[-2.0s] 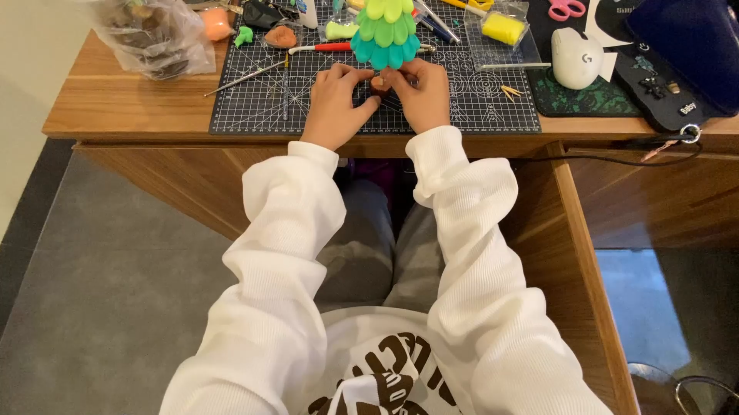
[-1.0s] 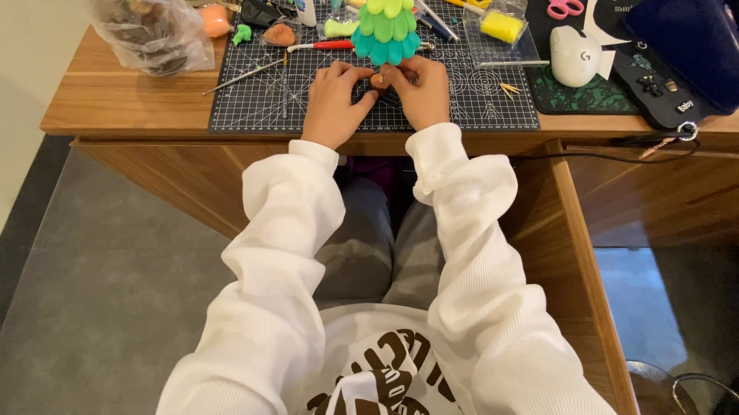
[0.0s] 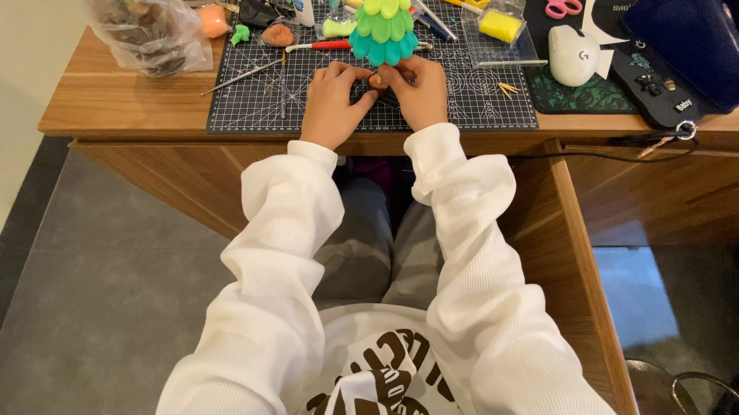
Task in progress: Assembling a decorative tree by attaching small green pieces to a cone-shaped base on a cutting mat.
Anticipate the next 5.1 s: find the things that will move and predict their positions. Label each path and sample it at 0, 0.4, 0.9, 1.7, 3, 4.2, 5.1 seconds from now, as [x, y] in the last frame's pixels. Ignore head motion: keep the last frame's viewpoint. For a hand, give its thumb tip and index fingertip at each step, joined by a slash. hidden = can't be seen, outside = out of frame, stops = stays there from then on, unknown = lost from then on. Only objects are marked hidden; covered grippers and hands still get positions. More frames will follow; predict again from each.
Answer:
green clay tree on a wooden stick: [383, 30] [384, 29] [383, 30] [383, 29] [393, 26] [421, 19] [379, 34]
left hand: [375, 91]/[370, 76] [374, 91]/[369, 76] [375, 92]/[370, 76] [375, 92]/[368, 77] [361, 91]/[371, 74] [335, 61]/[358, 51] [383, 101]/[372, 78]
right hand: [382, 67]/[376, 69] [381, 67]/[375, 70] [380, 67]/[374, 70] [381, 68]/[374, 72] [385, 62]/[381, 59] [398, 57]/[392, 46] [383, 66]/[380, 72]

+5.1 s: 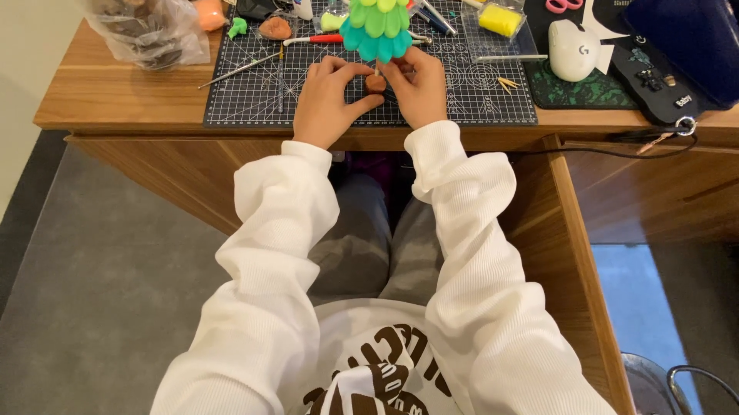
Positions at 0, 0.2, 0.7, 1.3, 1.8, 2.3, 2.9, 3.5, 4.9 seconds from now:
green clay tree on a wooden stick: [378, 28] [381, 28] [380, 29] [378, 24] [378, 25] [378, 26] [374, 27] [371, 27] [414, 27]
left hand: [381, 97]/[371, 73] [383, 96]/[366, 72] [376, 90]/[366, 72] [376, 91]/[365, 75] [377, 94]/[365, 75] [377, 81]/[373, 70] [387, 84]/[374, 81] [381, 91]/[369, 63] [385, 95]/[371, 77]

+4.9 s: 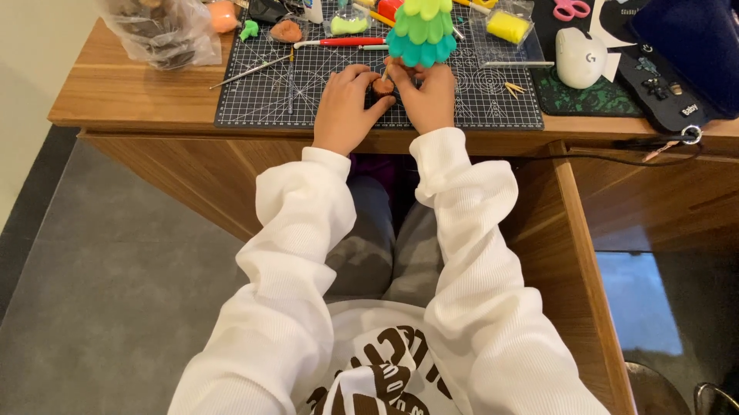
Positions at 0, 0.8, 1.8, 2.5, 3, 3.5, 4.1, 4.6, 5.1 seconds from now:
green clay tree on a wooden stick: [421, 31] [391, 35] [384, 37] [387, 41] [386, 40] [384, 41] [384, 34] [409, 9] [421, 18]
left hand: [391, 98]/[378, 80] [392, 94]/[379, 84] [395, 94]/[376, 82] [388, 93]/[377, 91] [388, 91]/[378, 88] [387, 91]/[375, 92] [392, 99]/[377, 79] [376, 86]/[370, 83] [383, 87]/[375, 86]
right hand: [392, 65]/[388, 67] [386, 70]/[383, 81] [387, 74]/[389, 86] [379, 73]/[383, 82] [378, 73]/[380, 84] [375, 75]/[398, 101] [400, 95]/[402, 85] [392, 94]/[398, 90] [407, 52]/[405, 68]

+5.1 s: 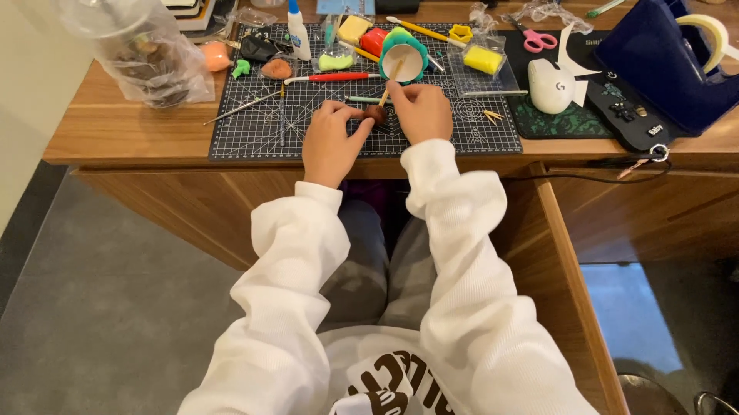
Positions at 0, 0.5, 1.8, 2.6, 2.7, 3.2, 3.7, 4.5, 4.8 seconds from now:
green clay tree on a wooden stick: [403, 56] [399, 57] [367, 77] [374, 92] [377, 89] [382, 86] [377, 85] [380, 80] [381, 80]
brown clay trunk base: [375, 114] [391, 100] [369, 119] [374, 123] stops
left hand: [371, 120]/[363, 119] [377, 118]/[366, 114] [384, 128]/[369, 123] stops
right hand: [391, 87]/[391, 101] [390, 73]/[393, 92] [375, 117]/[380, 113] [386, 123]/[384, 121] [386, 122]/[386, 120] [385, 119]/[389, 125] [386, 119]/[389, 125] [380, 116]/[385, 119] [382, 115]/[386, 118]

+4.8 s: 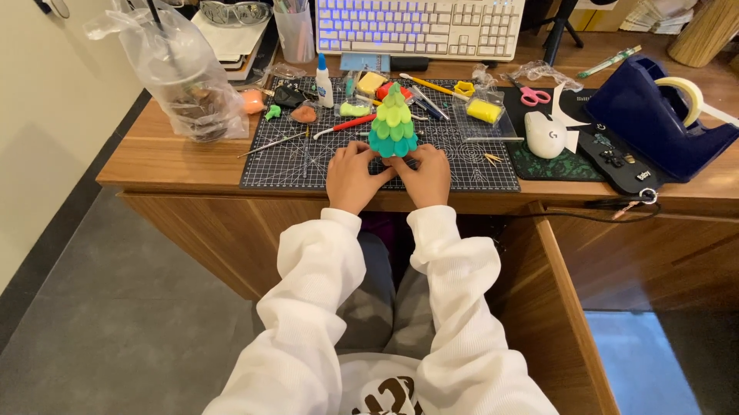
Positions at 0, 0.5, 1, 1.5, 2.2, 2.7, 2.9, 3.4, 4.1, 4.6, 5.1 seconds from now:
left hand: [395, 169]/[382, 160] [395, 169]/[384, 159] [387, 157]/[386, 158] [385, 157]/[385, 157] [385, 157]/[385, 157] [384, 157]/[385, 157] [383, 158]/[385, 156] [381, 161]/[381, 162] [382, 159]/[378, 158] [353, 126]/[349, 111] [403, 111]/[400, 72]

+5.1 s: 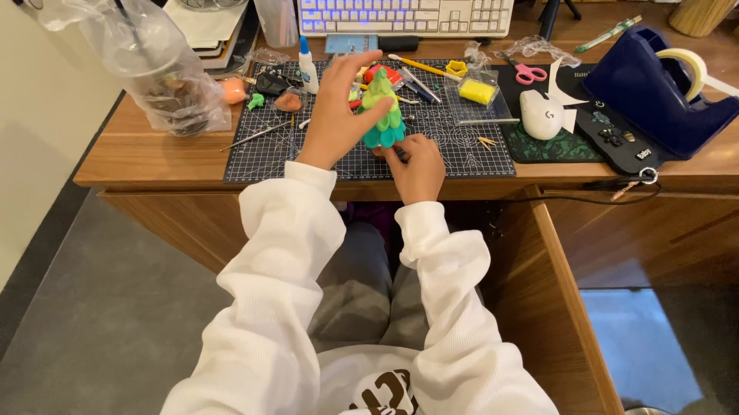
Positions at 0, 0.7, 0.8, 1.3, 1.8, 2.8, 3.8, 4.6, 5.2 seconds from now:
green clay tree on a wooden stick: [382, 113] [379, 115] [378, 113] [373, 99] [372, 81] [378, 107] [389, 123] [371, 132] [369, 136]
brown clay trunk base: [379, 151] [379, 152] [378, 151] [403, 121] [435, 83] [443, 110] [452, 148] [421, 138] [453, 138]
left hand: [389, 99]/[384, 56] [379, 69]/[380, 54] [372, 70]/[367, 54] [343, 66]/[348, 46] [327, 60]/[339, 55] [345, 103]/[357, 103] [357, 106]/[370, 110] [314, 110]/[315, 110] [251, 114]/[257, 102]
right hand: [379, 146]/[389, 154] [378, 145]/[390, 154] [377, 143]/[389, 151] [395, 134]/[399, 129] [419, 84]/[419, 76] [423, 111]/[429, 111] [430, 144]/[433, 140] [405, 138]/[405, 137] [433, 141]/[437, 142]

